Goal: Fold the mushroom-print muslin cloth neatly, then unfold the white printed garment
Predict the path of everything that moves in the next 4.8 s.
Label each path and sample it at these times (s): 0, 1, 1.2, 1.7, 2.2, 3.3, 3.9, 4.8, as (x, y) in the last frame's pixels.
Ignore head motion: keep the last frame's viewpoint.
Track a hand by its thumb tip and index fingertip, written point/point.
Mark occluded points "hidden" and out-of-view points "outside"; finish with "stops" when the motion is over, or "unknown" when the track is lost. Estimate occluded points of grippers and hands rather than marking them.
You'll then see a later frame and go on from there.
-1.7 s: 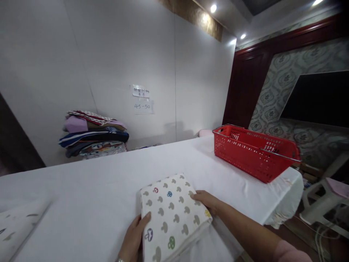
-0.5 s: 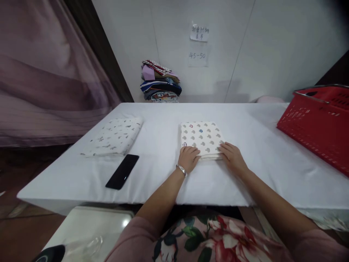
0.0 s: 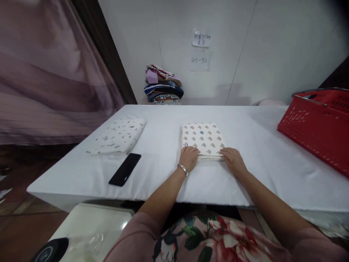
left hand: (197, 154)/(201, 153) (197, 158)/(201, 156) (199, 161)/(201, 157) (202, 160)/(201, 160) (196, 144)/(192, 139) (197, 146)/(189, 138) (196, 147)/(189, 138) (191, 150)/(188, 147)
right hand: (223, 155)/(219, 153) (218, 159)/(212, 155) (217, 161)/(212, 155) (191, 144)/(189, 138) (197, 137)/(194, 132) (181, 131)/(182, 127) (185, 135)/(185, 132) (223, 146)/(223, 137)

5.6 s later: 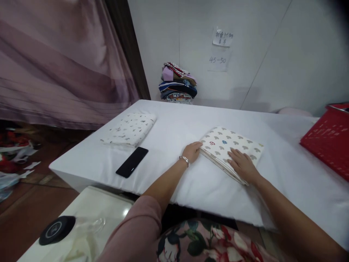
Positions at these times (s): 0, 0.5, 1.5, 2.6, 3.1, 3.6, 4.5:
folded mushroom-print muslin cloth: (231, 150) (229, 151) (228, 148) (229, 148) (228, 150) (228, 151) (208, 149)
left hand: (198, 150)/(205, 145) (199, 151)/(201, 144) (201, 148)/(203, 142) (202, 155)/(211, 149) (201, 155)/(210, 149) (200, 146)/(197, 141) (190, 137)/(189, 132)
right hand: (230, 161)/(227, 154) (230, 160)/(227, 156) (229, 165)/(223, 155) (227, 170)/(221, 158) (239, 152)/(241, 147) (251, 144)/(253, 142) unknown

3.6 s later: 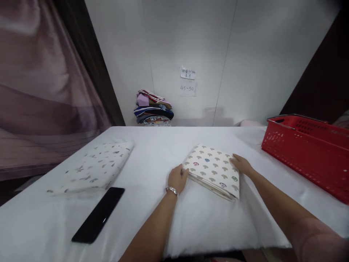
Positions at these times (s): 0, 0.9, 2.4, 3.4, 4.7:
folded mushroom-print muslin cloth: (214, 169) (195, 172) (192, 171) stops
left hand: (187, 170)/(183, 165) (175, 162)/(173, 157) (189, 198)/(191, 188) (193, 192)/(195, 186) (193, 191)/(196, 190)

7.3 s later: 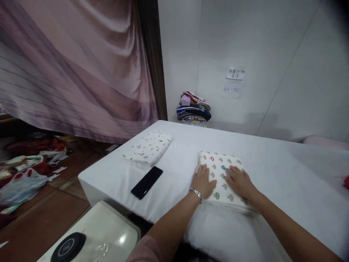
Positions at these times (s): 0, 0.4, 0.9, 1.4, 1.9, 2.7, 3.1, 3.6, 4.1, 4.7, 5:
folded mushroom-print muslin cloth: (224, 178) (222, 176) (222, 175) (225, 178) (225, 177) (217, 168) stops
left hand: (216, 181)/(209, 168) (216, 181)/(209, 167) (216, 181)/(210, 168) (208, 175)/(200, 164) (209, 165)/(201, 160) (209, 177)/(209, 168) (212, 186)/(211, 177) (214, 187)/(216, 185) (209, 187)/(214, 186) (191, 180)/(195, 177) (189, 179)/(194, 177)
right hand: (226, 175)/(225, 168) (204, 156)/(202, 150) (201, 155)/(202, 152) (231, 156)/(234, 152) (241, 178)/(250, 171) (235, 196)/(241, 187) (239, 202)/(241, 187) (232, 198)/(227, 191) (230, 205)/(225, 196) stops

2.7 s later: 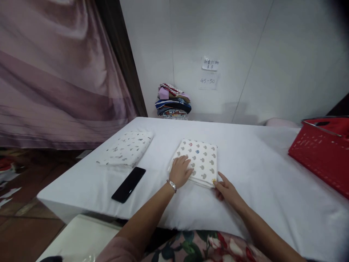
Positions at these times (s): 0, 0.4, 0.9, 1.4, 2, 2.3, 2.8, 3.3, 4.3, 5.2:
left hand: (190, 169)/(190, 161) (193, 176)/(192, 168) (195, 177)/(197, 175) (191, 178)/(195, 176) (174, 175)/(178, 171) (172, 175)/(177, 171) (193, 172)/(192, 163) (192, 172)/(191, 163) (187, 162)/(181, 153) (187, 163)/(181, 155)
right hand: (213, 181)/(218, 172) (216, 185)/(218, 172) (211, 183)/(207, 178) (210, 190)/(205, 183) (210, 191)/(204, 183) (210, 190)/(203, 184) (210, 188)/(203, 183) (198, 155)/(201, 148) (192, 148)/(194, 143) (208, 162)/(214, 155)

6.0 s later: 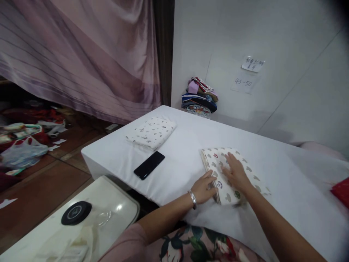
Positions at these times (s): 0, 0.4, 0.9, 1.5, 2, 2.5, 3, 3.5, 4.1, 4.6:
left hand: (216, 190)/(216, 179) (201, 157)/(200, 150) (204, 155)/(204, 148) (202, 152)/(204, 151) (201, 153)/(203, 151) (201, 155)/(202, 149) (201, 152)/(203, 149) (221, 165)/(220, 158) (232, 176)/(227, 163) (235, 185)/(231, 169)
right hand: (224, 168)/(224, 158) (217, 172)/(215, 164) (217, 173)/(216, 165) (217, 173)/(215, 165) (217, 173)/(215, 164) (217, 173)/(216, 165) (215, 178)/(213, 169) (222, 177)/(218, 167) (241, 173)/(245, 165) (226, 153)/(229, 148)

